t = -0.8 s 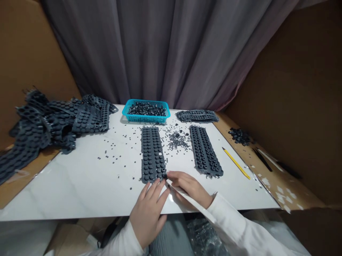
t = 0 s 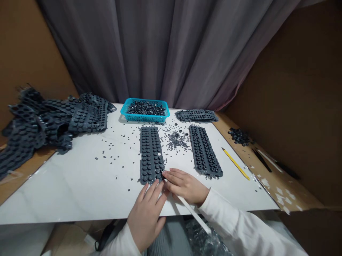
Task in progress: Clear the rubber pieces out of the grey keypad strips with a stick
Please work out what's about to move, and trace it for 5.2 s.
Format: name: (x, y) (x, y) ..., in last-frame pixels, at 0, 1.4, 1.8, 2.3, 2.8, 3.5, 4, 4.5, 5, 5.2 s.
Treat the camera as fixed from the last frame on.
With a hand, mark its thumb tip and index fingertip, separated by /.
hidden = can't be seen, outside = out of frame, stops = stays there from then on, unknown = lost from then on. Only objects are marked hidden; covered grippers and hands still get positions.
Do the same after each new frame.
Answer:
white stick: (190, 209) (195, 169) (191, 198) (195, 201) (194, 194) (194, 190) (191, 208) (192, 177) (188, 176) (189, 174)
right hand: (169, 192)/(165, 185) (173, 175)/(171, 174) (170, 188)/(167, 186) (171, 178)/(167, 177) (169, 185)/(166, 184) (170, 182)/(166, 180) (167, 185)/(164, 184) (172, 168)/(169, 167) (166, 171)/(164, 171) (166, 170)/(165, 171)

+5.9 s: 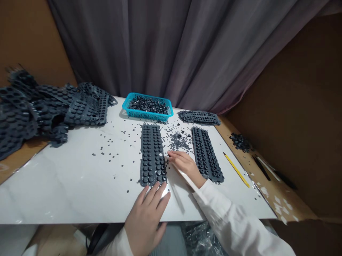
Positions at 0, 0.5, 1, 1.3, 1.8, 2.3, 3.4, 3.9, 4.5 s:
white stick: (177, 194) (190, 175) (190, 166) (188, 167) (187, 160) (183, 159) (183, 159) (179, 160) (181, 153)
left hand: (158, 215)/(171, 194) (158, 214)/(171, 194) (157, 216)/(170, 194) (156, 216)/(171, 194) (156, 216)/(171, 194) (159, 216)/(171, 194) (163, 216)/(171, 193) (163, 215)/(171, 193) (167, 216)/(171, 193)
right hand: (171, 164)/(167, 163) (168, 168)/(165, 168) (172, 156)/(169, 157) (167, 163)/(164, 163) (169, 151)/(165, 151) (165, 154)/(163, 154) (164, 153)/(162, 153) (166, 147)/(163, 147) (164, 149)/(162, 148)

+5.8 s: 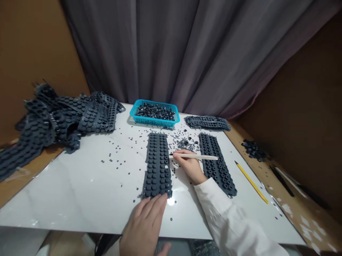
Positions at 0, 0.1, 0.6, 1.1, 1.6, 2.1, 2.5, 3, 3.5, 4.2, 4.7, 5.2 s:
white stick: (194, 156) (195, 163) (190, 173) (178, 189) (190, 164) (187, 168) (188, 160) (186, 161) (186, 155) (187, 150) (184, 150) (183, 148)
grey rubber keypad strip: (158, 165) (158, 169) stops
left hand: (169, 232)/(169, 202) (170, 241)/(168, 210) (158, 224)/(169, 218) (156, 227)/(168, 218) (158, 226)/(168, 219) (157, 227)/(168, 219) (158, 227)/(168, 220) (158, 226)/(167, 219) stops
right hand: (175, 155)/(174, 155) (174, 160)/(173, 160) (171, 164)/(169, 164) (170, 165)/(167, 165) (173, 156)/(171, 156) (170, 158)/(168, 160) (172, 152)/(170, 153) (169, 155)/(167, 156) (169, 150)/(168, 150) (171, 144)/(170, 145) (171, 142)/(170, 144) (169, 145)/(168, 146)

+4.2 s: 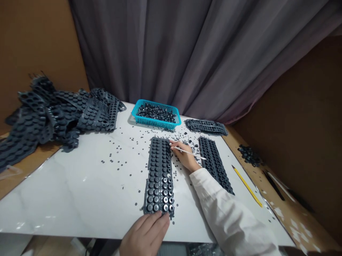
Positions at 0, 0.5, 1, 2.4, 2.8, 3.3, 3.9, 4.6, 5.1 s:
white stick: (189, 153) (186, 153) (185, 151) (202, 162) (200, 251) outside outside (208, 249) (204, 254)
left hand: (163, 228)/(171, 222) (164, 228)/(171, 222) (163, 228)/(171, 222) (161, 233)/(169, 225) (159, 235)/(169, 227) (156, 236)/(169, 227) stops
right hand: (173, 147)/(172, 147) (173, 144)/(172, 146) (171, 147)/(170, 148) (179, 153)/(178, 155) (174, 224)/(170, 224) (173, 228)/(170, 227) (171, 224)/(167, 220) (174, 226)/(171, 222) (174, 224)/(170, 224)

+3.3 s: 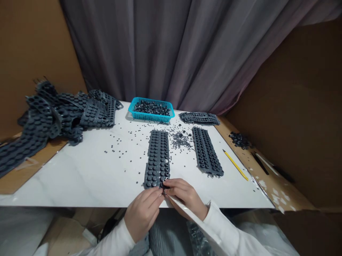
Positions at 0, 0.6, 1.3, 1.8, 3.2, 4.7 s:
white stick: (191, 214) (191, 226) (195, 206) (192, 210) stops

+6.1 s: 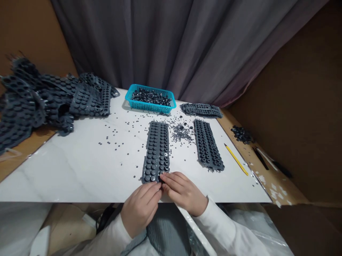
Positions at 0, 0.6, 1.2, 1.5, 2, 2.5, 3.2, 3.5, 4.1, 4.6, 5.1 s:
white stick: (192, 225) (197, 191) (193, 209) (197, 190) (191, 187) (194, 179) (194, 171) (189, 167) (188, 167) (190, 163) (186, 182)
right hand: (166, 189)/(163, 189) (169, 179)/(167, 178) (167, 179)/(164, 179) (173, 170)/(169, 169) (167, 174)/(165, 174) (170, 167)/(167, 167) (171, 160)/(167, 159) (167, 160)/(164, 161) (166, 162)/(164, 162) (168, 161)/(166, 161) (168, 158)/(164, 159)

